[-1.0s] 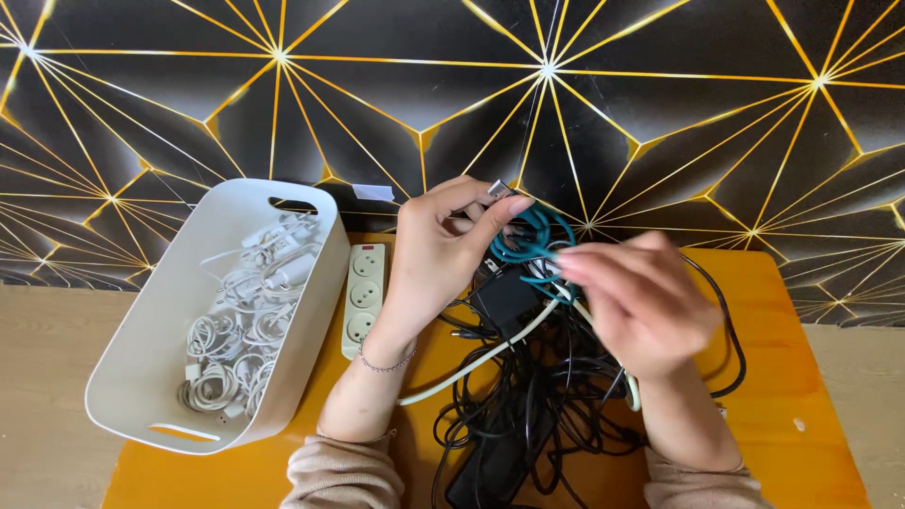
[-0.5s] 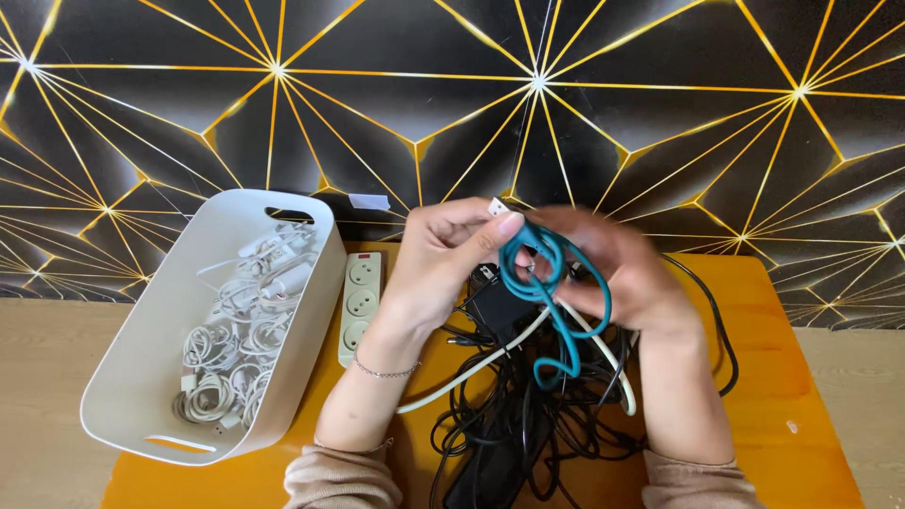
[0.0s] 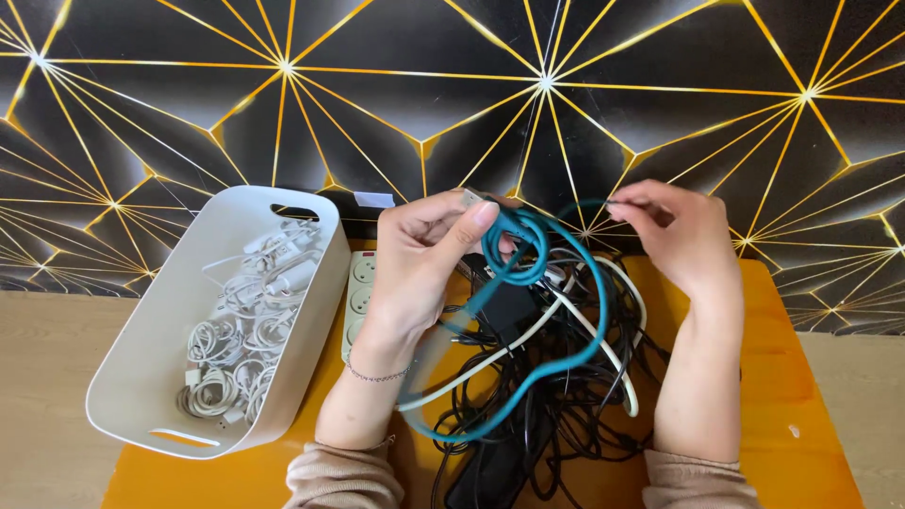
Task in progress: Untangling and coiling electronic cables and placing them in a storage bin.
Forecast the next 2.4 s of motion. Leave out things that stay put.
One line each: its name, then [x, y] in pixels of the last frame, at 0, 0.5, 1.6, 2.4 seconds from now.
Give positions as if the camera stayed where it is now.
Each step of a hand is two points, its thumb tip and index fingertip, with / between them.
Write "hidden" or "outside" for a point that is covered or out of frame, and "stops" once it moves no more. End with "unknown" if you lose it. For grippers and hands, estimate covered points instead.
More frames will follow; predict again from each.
teal USB cable: [519, 252] [531, 247] [492, 222] [538, 226]
left hand: [491, 211]/[509, 207] [504, 213]/[517, 206] [458, 202]/[472, 190] [496, 209]/[506, 201]
right hand: [618, 204]/[615, 192] [531, 299]/[531, 226] [599, 269]/[588, 200] [530, 271]/[547, 222]

